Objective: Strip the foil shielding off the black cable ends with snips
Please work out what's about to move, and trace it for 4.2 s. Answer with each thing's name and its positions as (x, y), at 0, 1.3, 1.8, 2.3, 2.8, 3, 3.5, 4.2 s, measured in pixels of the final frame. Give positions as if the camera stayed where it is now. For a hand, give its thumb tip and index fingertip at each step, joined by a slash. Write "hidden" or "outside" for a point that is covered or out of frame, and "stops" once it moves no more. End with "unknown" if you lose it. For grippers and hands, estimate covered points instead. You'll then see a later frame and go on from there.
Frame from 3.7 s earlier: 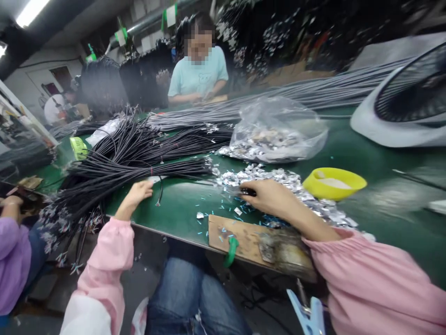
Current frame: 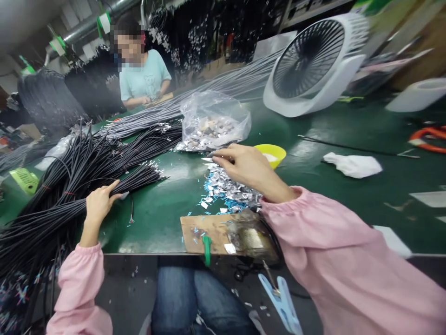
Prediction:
small black snips: (223, 157) (198, 175) (199, 167) (203, 172) (198, 169) (194, 178) (197, 180) (203, 181)
black cable bundle with red tie: (87, 205) (106, 201) stops
left hand: (121, 193)/(117, 180) (170, 176)/(174, 175) (164, 174)/(171, 175) (172, 180)/(177, 177) (167, 177)/(171, 173) (168, 178)/(171, 175) (167, 179)/(175, 181) (183, 187)/(178, 200)
right hand: (215, 159)/(208, 158) (184, 172)/(183, 181) (177, 163)/(179, 178) (185, 172)/(183, 180) (183, 168)/(180, 160) (180, 173)/(173, 175) (178, 174)/(173, 177) (186, 176)/(179, 176)

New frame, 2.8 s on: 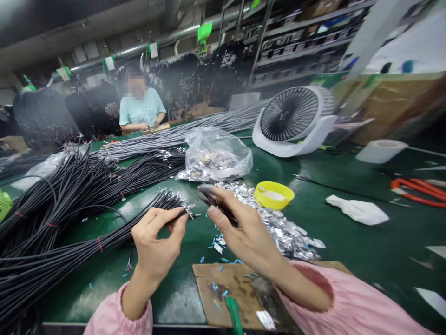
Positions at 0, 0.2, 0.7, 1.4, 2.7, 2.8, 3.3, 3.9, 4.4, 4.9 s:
small black snips: (222, 208) (219, 221) (224, 223) (231, 226) (257, 194) (243, 187) (226, 222) (227, 220) (229, 207) (224, 221)
single black cable: (181, 214) (182, 215) (184, 215) (190, 224) (196, 214) (192, 214) (190, 220) (191, 221) (193, 223) (184, 220)
left hand: (183, 214)/(186, 210) (183, 216)/(186, 212) (181, 217)/(189, 220) (202, 229)/(197, 246) (194, 217)/(199, 221) (190, 214)/(195, 216) (190, 220)/(196, 227) (194, 222)/(197, 230) (192, 225)/(195, 229) (182, 220)/(190, 216)
right hand: (204, 206)/(196, 194) (201, 213)/(189, 212) (199, 213)/(189, 215) (207, 217)/(200, 216) (227, 191)/(223, 186) (227, 190)/(224, 189) (205, 214)/(200, 218) (206, 216)/(204, 221) (197, 216)/(212, 230) (204, 213)/(190, 214)

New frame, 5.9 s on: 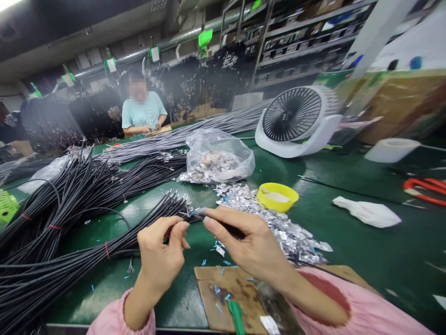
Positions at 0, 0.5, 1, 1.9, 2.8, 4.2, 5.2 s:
small black snips: (226, 227) (228, 216) (225, 209) (254, 201) (230, 219) (226, 210) (234, 225)
single black cable: (185, 220) (190, 227) (195, 225) (189, 223) (191, 221) (195, 221) (191, 221)
left hand: (182, 222)/(189, 232) (196, 229)/(199, 238) (195, 226)/(201, 247) (193, 223)/(198, 233) (193, 223)/(194, 228) (196, 223)/(200, 228) (192, 222)/(197, 231)
right hand: (203, 216)/(190, 219) (197, 214)/(206, 221) (203, 214)/(208, 227) (223, 196)/(229, 216) (206, 213)/(205, 221) (210, 216)/(212, 222) (211, 217)/(205, 222)

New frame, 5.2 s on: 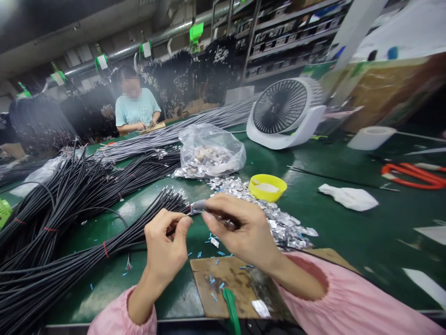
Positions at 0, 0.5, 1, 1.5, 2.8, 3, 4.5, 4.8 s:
small black snips: (224, 217) (224, 216) (217, 211) (219, 200) (217, 220) stops
left hand: (186, 217)/(191, 225) (187, 218)/(192, 224) (183, 215)/(189, 236) (189, 221)/(196, 206) (183, 219)/(185, 218) stops
right hand: (203, 211)/(197, 215) (201, 213)/(202, 220) (195, 211)/(196, 220) (195, 214)/(201, 221) (195, 214)/(179, 210) (196, 215)/(180, 214) (194, 217)/(179, 220) (197, 214)/(181, 212)

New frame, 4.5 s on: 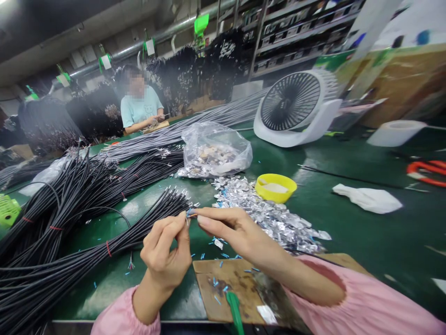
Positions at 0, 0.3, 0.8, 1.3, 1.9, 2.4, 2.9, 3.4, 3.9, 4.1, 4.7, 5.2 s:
small black snips: (223, 222) (222, 222) (220, 225) (218, 233) (223, 229) (221, 204) (226, 223) (223, 228) (229, 219) stops
single black cable: (183, 219) (181, 216) (179, 220) (185, 226) (193, 224) (193, 226) (187, 225) (191, 226) (186, 220) stops
left hand: (181, 221)/(187, 217) (179, 218)/(186, 219) (185, 216)/(179, 241) (193, 226)/(188, 250) (195, 224)/(196, 241) (197, 225)/(198, 237) (189, 223)/(185, 247) (193, 225)/(193, 245) (190, 223)/(192, 234) (193, 226)/(194, 235) stops
right hand: (195, 219)/(180, 221) (198, 215)/(183, 213) (196, 217)/(185, 222) (197, 225)/(196, 237) (209, 213)/(213, 230) (195, 214)/(208, 232) (203, 214)/(200, 221) (205, 218)/(200, 226) (200, 212)/(200, 218) (201, 216)/(200, 222) stops

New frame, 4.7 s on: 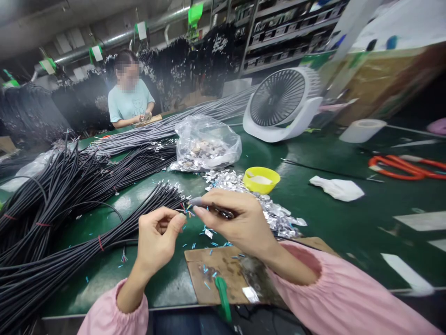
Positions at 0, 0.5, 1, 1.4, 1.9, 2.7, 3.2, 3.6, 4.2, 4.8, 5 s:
small black snips: (220, 210) (220, 211) (219, 214) (220, 215) (222, 212) (218, 217) (209, 203) (229, 185) (259, 157) (212, 198) (216, 203)
single black cable: (181, 212) (181, 212) (178, 214) (176, 216) (180, 218) (187, 214) (184, 233) (200, 250) (206, 259) stops
single black cable: hidden hidden hidden hidden hidden hidden hidden hidden (168, 197) (176, 198) (178, 199)
left hand: (185, 215)/(186, 226) (186, 216)/(186, 226) (184, 214)/(184, 224) (185, 215)/(181, 223) (190, 218)/(181, 227) (186, 211)/(185, 225) (182, 218)/(175, 236) (203, 234)/(199, 230) (169, 199)/(172, 195) (176, 199)/(180, 200) (179, 201)/(179, 199)
right hand: (195, 206)/(193, 211) (197, 207)/(193, 214) (192, 216)/(186, 211) (192, 214)/(190, 219) (193, 212)/(198, 225) (192, 212)/(183, 214) (202, 202)/(192, 199) (261, 174)/(270, 170) (243, 155)/(252, 170) (195, 192)/(185, 189) (194, 195)/(183, 196)

